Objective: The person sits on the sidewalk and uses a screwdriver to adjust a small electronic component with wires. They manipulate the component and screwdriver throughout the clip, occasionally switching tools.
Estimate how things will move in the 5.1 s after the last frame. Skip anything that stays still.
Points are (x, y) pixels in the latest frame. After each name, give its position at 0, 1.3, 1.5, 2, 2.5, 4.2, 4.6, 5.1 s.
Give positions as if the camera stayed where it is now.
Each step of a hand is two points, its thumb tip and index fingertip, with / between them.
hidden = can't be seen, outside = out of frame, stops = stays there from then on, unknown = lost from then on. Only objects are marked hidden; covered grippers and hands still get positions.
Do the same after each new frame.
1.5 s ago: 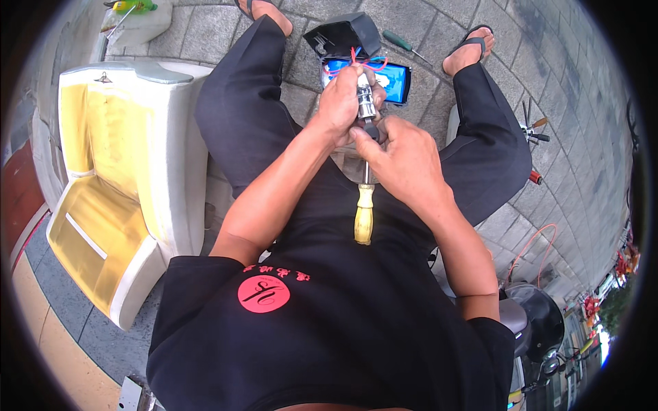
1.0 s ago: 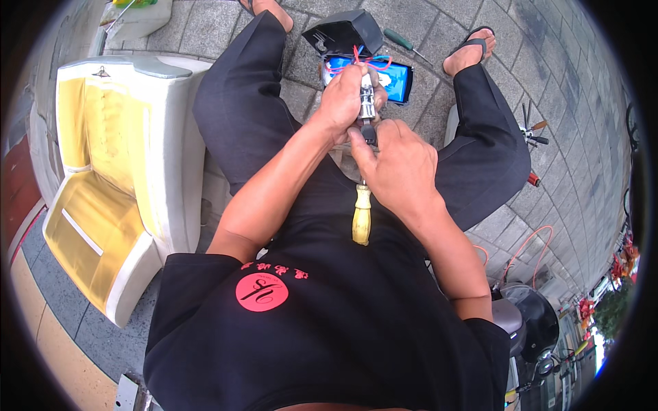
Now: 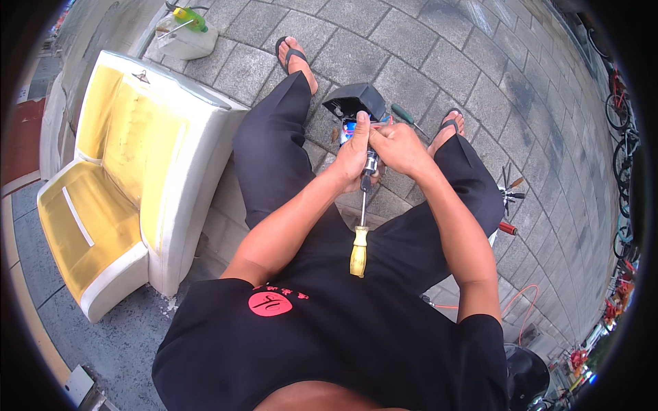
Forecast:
black plastic battery case lid: (355, 101) (359, 100) (376, 105) (362, 103) stops
left hand: (359, 110)/(391, 134) (356, 179)/(388, 192) (357, 188)/(383, 202) (369, 192)/(385, 211) (370, 191)/(383, 213) (372, 157)/(388, 172) (374, 171)/(387, 183) (384, 176)/(392, 187)
right hand: (368, 127)/(373, 145) (366, 125)/(363, 139) (368, 121)/(362, 135) (370, 124)/(366, 136) (371, 127)/(367, 136) (373, 124)/(368, 145) stops

